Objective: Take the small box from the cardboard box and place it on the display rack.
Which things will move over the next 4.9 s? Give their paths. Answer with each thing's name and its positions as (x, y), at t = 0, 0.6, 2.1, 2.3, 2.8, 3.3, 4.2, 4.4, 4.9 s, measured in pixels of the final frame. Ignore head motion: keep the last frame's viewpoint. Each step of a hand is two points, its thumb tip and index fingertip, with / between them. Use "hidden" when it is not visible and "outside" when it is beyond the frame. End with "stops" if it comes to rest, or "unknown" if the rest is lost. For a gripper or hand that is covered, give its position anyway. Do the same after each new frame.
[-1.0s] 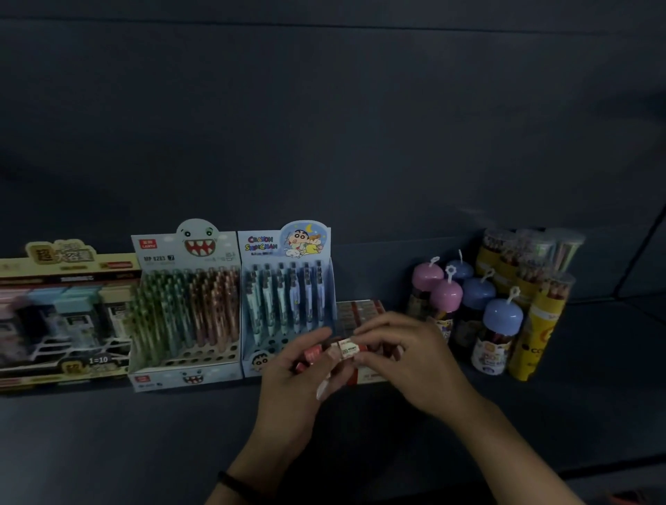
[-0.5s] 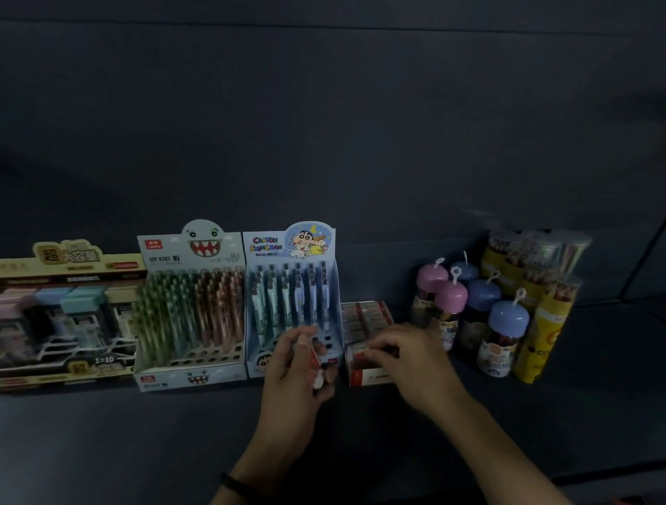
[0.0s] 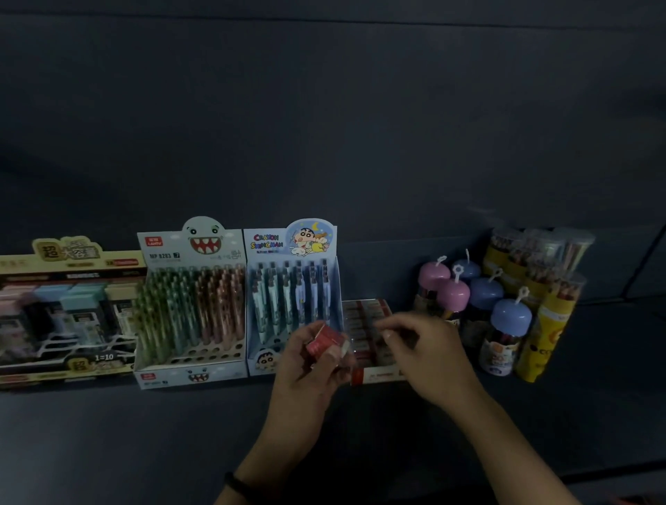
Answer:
red and white eraser: (326, 342) (361, 347) hidden hidden hidden hidden hidden hidden hidden
red and white eraser: (315, 362) (323, 355) (355, 351) (363, 350) (361, 362) hidden hidden hidden hidden
left hand: (333, 347)/(333, 327) (347, 351)/(350, 340) (349, 360)/(350, 341) (353, 366)/(347, 345) (357, 374)/(350, 356) (460, 434)/(470, 432) unknown
right hand: (385, 332)/(372, 323) (363, 361)/(368, 341) (366, 342)/(363, 336) (378, 352)/(376, 344) (370, 362)/(363, 365) (557, 502)/(548, 493) unknown

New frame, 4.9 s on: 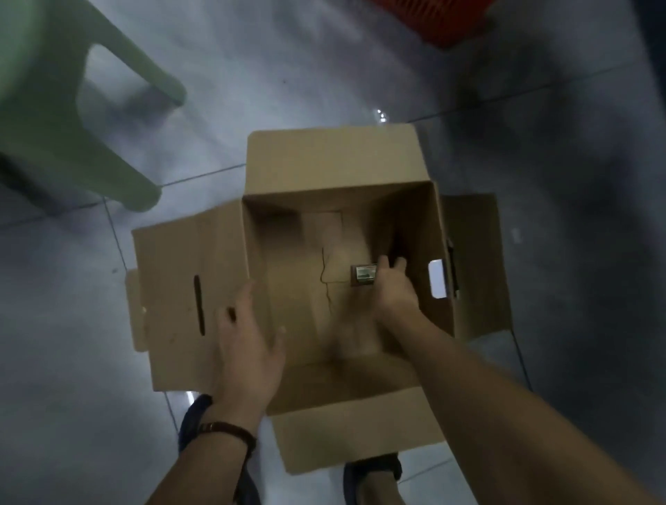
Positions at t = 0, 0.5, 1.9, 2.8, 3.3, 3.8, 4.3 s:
small pencil lead box with cream cap: (366, 274) (355, 294) hidden hidden hidden hidden hidden
left hand: (281, 329)/(246, 279) (280, 346)/(252, 293) unknown
right hand: (385, 299)/(383, 261) (361, 306)/(360, 297) unknown

